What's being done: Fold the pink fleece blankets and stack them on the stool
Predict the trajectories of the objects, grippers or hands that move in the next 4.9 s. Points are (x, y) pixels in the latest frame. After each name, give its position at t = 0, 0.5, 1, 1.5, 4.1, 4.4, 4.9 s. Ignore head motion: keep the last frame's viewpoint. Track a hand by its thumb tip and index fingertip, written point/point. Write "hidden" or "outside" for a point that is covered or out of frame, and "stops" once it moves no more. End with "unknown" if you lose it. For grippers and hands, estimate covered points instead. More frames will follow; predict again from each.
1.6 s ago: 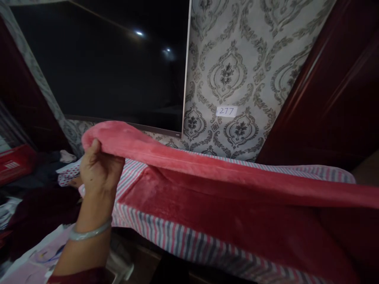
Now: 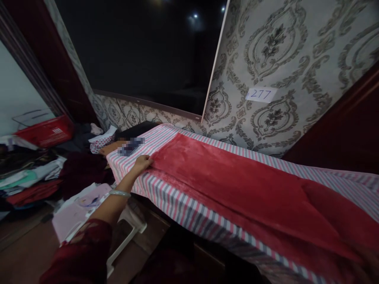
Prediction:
pink fleece blanket: (249, 193) (249, 193) (257, 197) (262, 198) (247, 195) (224, 181) (197, 173)

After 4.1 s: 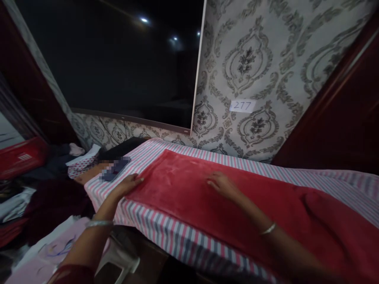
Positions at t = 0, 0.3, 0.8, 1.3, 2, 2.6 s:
pink fleece blanket: (249, 213) (222, 199) (192, 192) (175, 188) (190, 192) (228, 206)
left hand: (145, 177)/(140, 178) (141, 186)/(137, 189) (140, 191)/(139, 188) (120, 179)/(120, 180) (122, 182)/(117, 180) (124, 177)/(116, 173)
right hand: (209, 181)/(204, 180) (185, 161)/(183, 157) (172, 156)/(174, 158) (162, 142)/(164, 143) (168, 154)/(169, 154) (217, 180)/(212, 172)

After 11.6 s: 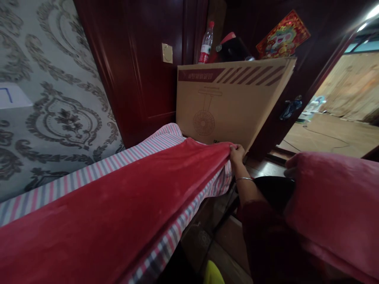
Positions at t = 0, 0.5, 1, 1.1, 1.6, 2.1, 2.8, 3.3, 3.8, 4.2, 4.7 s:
pink fleece blanket: (113, 209) (116, 206) (131, 196) (125, 196) (137, 190) (161, 183) (179, 173) (179, 175) (181, 174) (172, 177) (154, 172)
right hand: (229, 148)/(229, 148) (225, 157)/(226, 157) (225, 155)/(225, 153) (225, 154)/(225, 152) (225, 158)/(225, 157) (224, 159)/(223, 158) (225, 152)/(224, 150) (217, 151)/(217, 151) (220, 150)/(219, 150) stops

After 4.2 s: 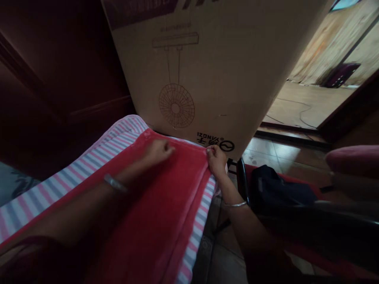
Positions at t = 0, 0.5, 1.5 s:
pink fleece blanket: (136, 221) (87, 237) (62, 271)
left hand: (169, 151)/(166, 152) (195, 188)/(194, 188) (193, 213)/(196, 194)

